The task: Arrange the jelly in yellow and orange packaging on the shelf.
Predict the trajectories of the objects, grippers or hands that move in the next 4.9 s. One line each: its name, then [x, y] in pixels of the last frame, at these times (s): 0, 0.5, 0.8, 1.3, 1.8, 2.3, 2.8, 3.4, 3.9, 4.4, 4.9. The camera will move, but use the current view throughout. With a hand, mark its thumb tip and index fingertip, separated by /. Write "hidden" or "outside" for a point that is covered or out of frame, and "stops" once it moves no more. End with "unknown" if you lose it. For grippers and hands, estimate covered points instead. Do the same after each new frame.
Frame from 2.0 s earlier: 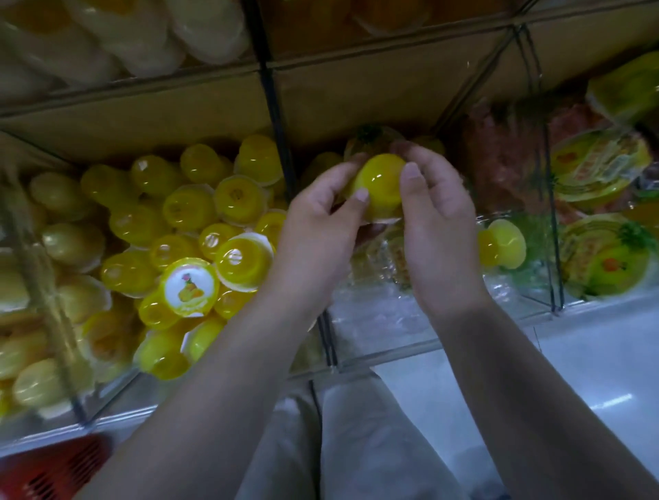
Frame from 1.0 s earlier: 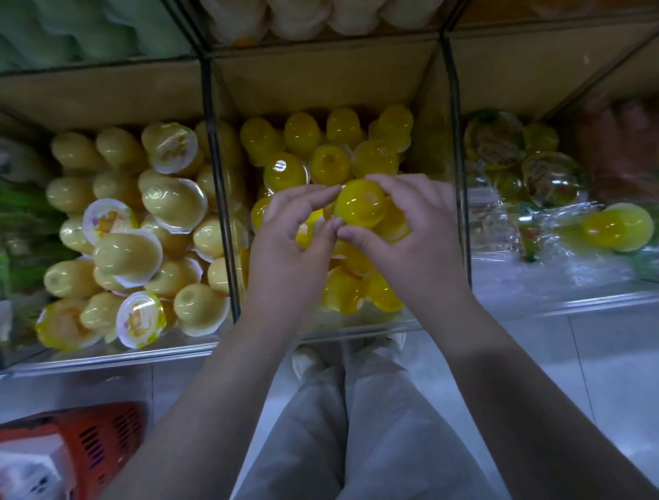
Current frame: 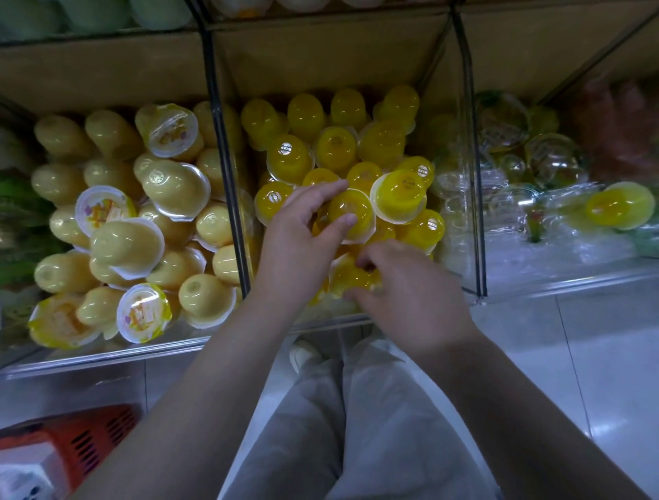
small yellow jelly cup: [620, 206] [620, 206] [620, 206] [620, 206] [620, 206] [620, 206] [620, 206] [620, 206] [584, 195] [584, 170] [569, 180]
left hand: [351, 215]/[346, 178] [323, 218]/[325, 193] [307, 221]/[318, 203] [309, 209]/[326, 188] [360, 182]/[372, 140] [466, 156]/[455, 117] [592, 122]/[562, 100] [585, 158]/[593, 161] [584, 158]/[592, 166] [568, 172]/[581, 164] [569, 182]/[564, 173]
right hand: [343, 279]/[352, 256] [336, 281]/[339, 248] [346, 278]/[343, 255] [348, 267]/[349, 250] [473, 187]/[448, 154] [566, 162]/[525, 124] [646, 142]/[618, 117] [621, 170]/[605, 158] [583, 186]/[594, 166] [587, 197]/[600, 169] [553, 190]/[569, 169]

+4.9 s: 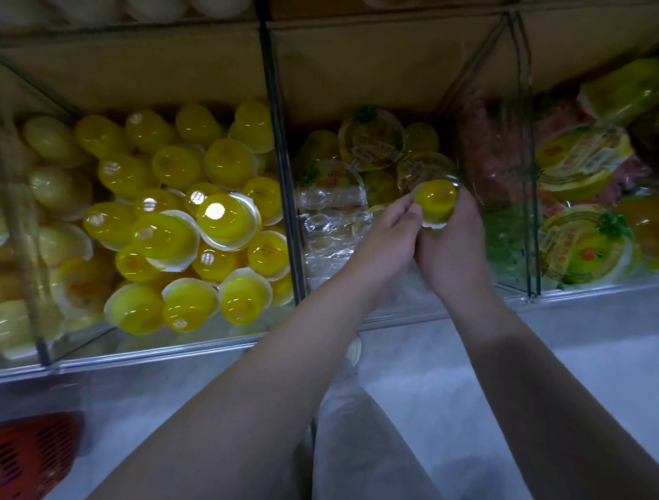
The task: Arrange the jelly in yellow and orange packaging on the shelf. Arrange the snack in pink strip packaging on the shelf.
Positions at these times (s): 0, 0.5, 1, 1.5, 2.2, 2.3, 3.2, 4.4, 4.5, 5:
small yellow jelly cup: [436, 201] [418, 190] [378, 174] [238, 151] [181, 173] [178, 167] hidden [178, 178] stops
left hand: [417, 206]/[424, 195] [418, 202]/[407, 180] [357, 192]/[364, 142] [201, 171]/[205, 118] [144, 172]/[150, 134] [133, 165]/[142, 126] unknown
right hand: [410, 213]/[440, 189] [404, 209]/[434, 178] [354, 191]/[396, 147] [207, 176]/[245, 116] [153, 178]/[179, 147] [147, 163]/[177, 140] unknown

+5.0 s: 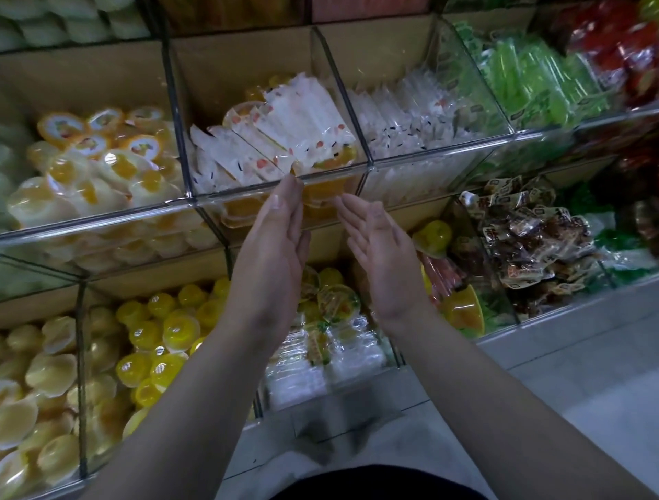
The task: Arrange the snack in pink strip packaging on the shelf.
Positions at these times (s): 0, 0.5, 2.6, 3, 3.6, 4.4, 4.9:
large fruit jelly cup with green-trimmed lid: [411, 281] [411, 281] [412, 279] [403, 259] [320, 270] [298, 275] [296, 272]
left hand: [276, 196]/[291, 173] [351, 183]/[352, 171] unknown
right hand: [372, 204]/[341, 191] [423, 176]/[392, 174] [421, 266]/[415, 265] [413, 240]/[403, 242] [333, 263]/[327, 256] [311, 255]/[311, 247] [360, 225]/[351, 235]

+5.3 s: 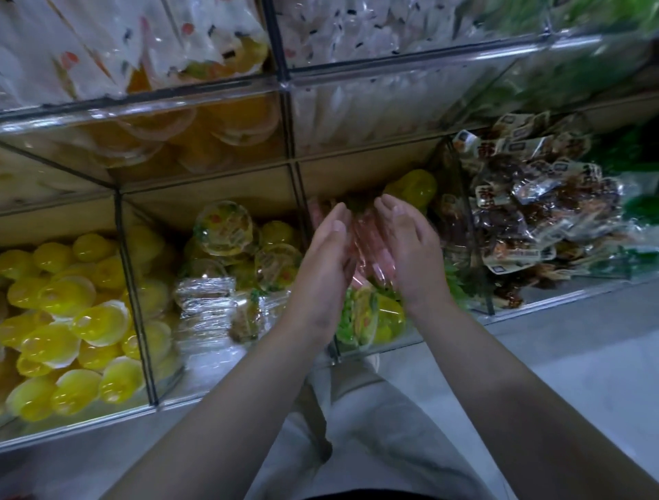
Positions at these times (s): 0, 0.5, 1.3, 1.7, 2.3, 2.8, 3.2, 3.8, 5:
large orange jelly cup with yellow lid: [424, 294] [424, 294] [431, 285] [415, 259] [298, 243] [256, 252] [257, 257] [253, 265] [253, 265]
left hand: [339, 221]/[345, 201] [415, 234]/[414, 225] [418, 261]/[423, 255] [393, 261]/[401, 240] [284, 257]/[285, 229] [250, 259]/[252, 244] [258, 269]/[261, 249] [272, 246]/[261, 219] [363, 292]/[364, 279]
right hand: [391, 207]/[376, 195] [457, 222]/[437, 213] [439, 273]/[429, 254] [422, 252]/[422, 232] [318, 224]/[310, 203] [252, 247]/[275, 220] [251, 250]/[272, 237] [269, 228]/[280, 203] [365, 287]/[368, 287]

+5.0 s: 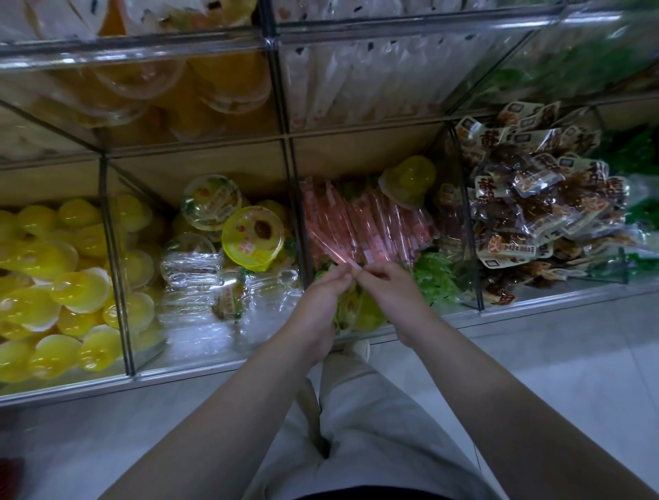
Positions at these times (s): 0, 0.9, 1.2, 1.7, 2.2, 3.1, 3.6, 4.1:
large fruit jelly cup with green-trimmed lid: [357, 306] [273, 218] [252, 191] [252, 180] [256, 185] [257, 192] stops
left hand: [349, 277]/[352, 264] [258, 225]/[268, 208] [234, 204]/[233, 186] [244, 200]/[233, 179] [247, 204]/[233, 175] [246, 167]/[254, 147] [338, 160]/[342, 149] [370, 157]/[372, 172]
right hand: [351, 272]/[354, 272] [296, 197]/[279, 193] [250, 198]/[273, 189] [258, 210]/[286, 177] [253, 218]/[253, 186] [285, 164]/[282, 159] [380, 160]/[388, 145] [406, 160]/[422, 149]

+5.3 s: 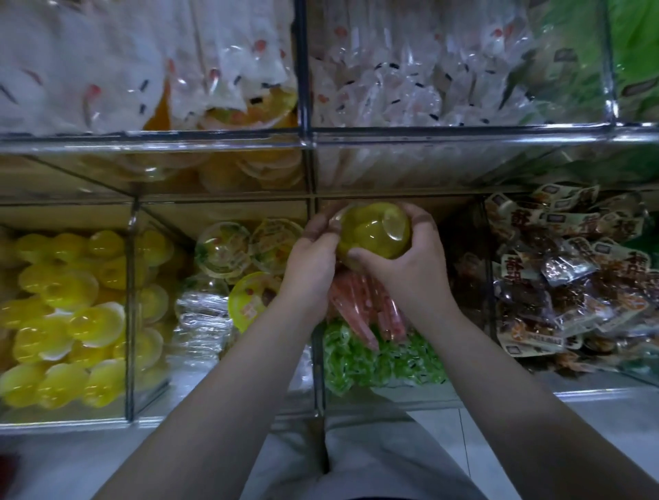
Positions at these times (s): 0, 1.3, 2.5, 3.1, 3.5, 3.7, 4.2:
large yellow-green jelly cup: [373, 232] [266, 240] [266, 240] [266, 240] [266, 240] [266, 240] hidden
pink strip snack packet: [354, 320] hidden [366, 312] [377, 282] [427, 293] [468, 285] [613, 67]
left hand: [339, 232]/[350, 207] [263, 242]/[278, 222] [346, 272]/[337, 265] [369, 279]/[383, 277] [396, 264]/[434, 258] [412, 243]/[465, 220] [468, 40]/outside
right hand: [348, 253]/[392, 205] [297, 230]/[300, 216] [354, 299]/[348, 302] [379, 287]/[371, 283] [416, 279]/[393, 286] [450, 260]/[419, 267] [532, 74]/[536, 66]

